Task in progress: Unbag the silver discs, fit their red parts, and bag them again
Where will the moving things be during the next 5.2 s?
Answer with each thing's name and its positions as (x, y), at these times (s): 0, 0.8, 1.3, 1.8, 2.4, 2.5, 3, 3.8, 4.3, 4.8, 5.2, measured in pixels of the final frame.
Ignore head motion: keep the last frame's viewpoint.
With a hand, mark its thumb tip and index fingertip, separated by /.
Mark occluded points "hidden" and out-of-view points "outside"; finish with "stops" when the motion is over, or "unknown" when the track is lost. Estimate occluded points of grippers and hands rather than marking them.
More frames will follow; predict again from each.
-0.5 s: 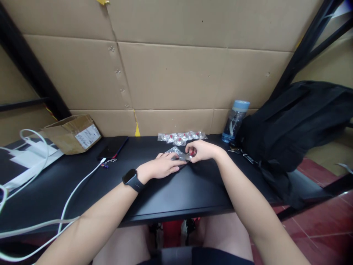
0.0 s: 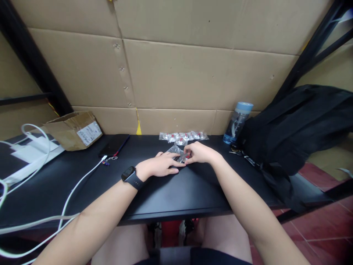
small clear plastic bag: (176, 153) (178, 154) (176, 152) (174, 150) (175, 152) (174, 149) (174, 152) (199, 144) (196, 142) (197, 145) (196, 145)
silver disc with red part: (188, 155) (179, 150) (176, 152) (174, 150) (175, 152) (174, 149) (175, 152) (199, 144) (196, 143) (197, 145) (196, 146)
left hand: (178, 172)/(186, 167) (175, 171)/(184, 167) (168, 160)/(174, 152) (171, 152)/(167, 157) (173, 157)/(173, 150) (169, 153)/(172, 147) (167, 152)/(170, 145) (172, 155)/(175, 147) (173, 156)/(176, 148) stops
right hand: (186, 164)/(185, 157) (181, 151)/(178, 149) (185, 158)/(181, 154) (181, 153)/(182, 156) (180, 155)/(175, 151) (179, 152)/(176, 149) (178, 151)/(177, 148) (204, 145)/(204, 140) (196, 145)/(201, 142) (196, 144)/(200, 137) (198, 146)/(196, 140)

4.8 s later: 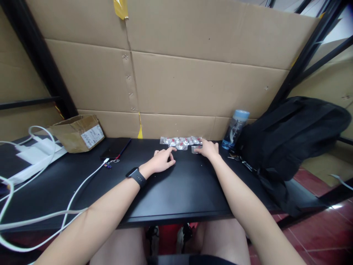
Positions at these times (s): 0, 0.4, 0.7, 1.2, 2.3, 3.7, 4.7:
left hand: (174, 161)/(177, 152) (175, 162)/(177, 153) (175, 162)/(178, 153) (166, 156)/(165, 151) (166, 182)/(167, 169) (138, 196)/(143, 190) (148, 227)/(146, 225)
right hand: (196, 148)/(200, 142) (198, 151)/(196, 145) (196, 146)/(193, 141) (198, 147)/(198, 143) (197, 180)/(199, 169) (217, 205)/(210, 198) (328, 209)/(306, 204)

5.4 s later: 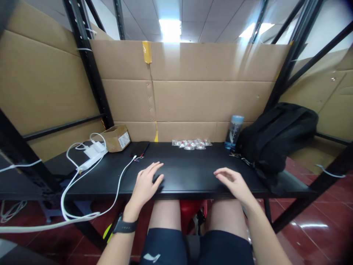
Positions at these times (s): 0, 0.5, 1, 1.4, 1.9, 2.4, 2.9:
left hand: (164, 175)/(164, 165) (166, 178)/(165, 169) (144, 174)/(132, 169) (142, 174)/(132, 169) (145, 174)/(141, 167) (148, 173)/(142, 168) (148, 169)/(145, 164)
right hand: (218, 176)/(217, 175) (209, 180)/(205, 175) stops

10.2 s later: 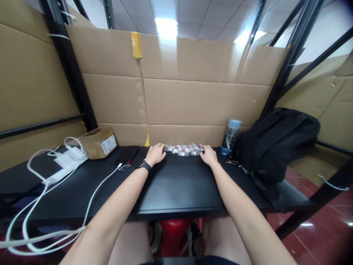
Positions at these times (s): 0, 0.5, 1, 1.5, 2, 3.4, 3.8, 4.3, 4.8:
small clear plastic bag: (195, 152) (195, 152) (194, 166) (193, 167) (194, 165) (157, 143) (150, 147) stops
silver disc with red part: (195, 152) (195, 152) (195, 167) (193, 168) (193, 165) (187, 161) stops
small clear plastic bag: (183, 153) (183, 153) (183, 153) (183, 153) (183, 153) (183, 153) (182, 153) (183, 155) (192, 151)
silver disc with red part: (183, 153) (183, 153) (183, 153) (183, 153) (183, 153) (183, 153) (182, 154) (187, 155) (193, 155)
left hand: (165, 152)/(166, 148) (163, 158)/(162, 153) (171, 159)/(173, 159) (174, 162)/(176, 162) (173, 162)/(176, 163) (157, 147)/(159, 148) (161, 152)/(164, 151) (180, 163)/(183, 163) (181, 167)/(185, 164)
right hand: (201, 152)/(201, 149) (196, 157)/(193, 154) (192, 156)/(194, 157) (193, 162)/(194, 167) (194, 169)/(190, 161) (185, 153)/(184, 152) (184, 157)/(183, 151) (185, 153)/(182, 152) (195, 145)/(192, 148)

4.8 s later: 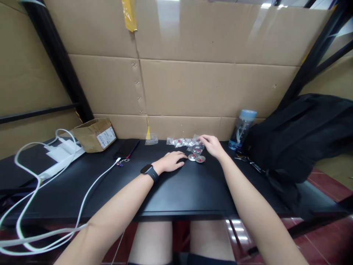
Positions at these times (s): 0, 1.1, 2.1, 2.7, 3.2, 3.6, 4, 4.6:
small clear plastic bag: (197, 146) (166, 127) (150, 138) (150, 138) (150, 138) (150, 138) (150, 138) hidden
small clear plastic bag: hidden (201, 141) (205, 143) (197, 146) (199, 150) (198, 147) (194, 141) (160, 134)
silver disc with red part: hidden hidden (204, 143) (196, 148) (199, 153) (198, 151) (193, 159) (193, 159)
left hand: (184, 163)/(188, 159) (162, 136)/(167, 134) (174, 155)/(176, 148) (183, 155)/(188, 145) (189, 165)/(193, 159) (189, 166)/(193, 159) (186, 157)/(189, 148) (161, 141)/(164, 142)
right hand: (200, 138)/(197, 142) (198, 140)/(197, 140) (207, 145)/(206, 143) (200, 139)/(197, 140) (199, 139)/(199, 138) (200, 137)/(201, 136) (201, 134)/(201, 134) (203, 143)/(203, 142)

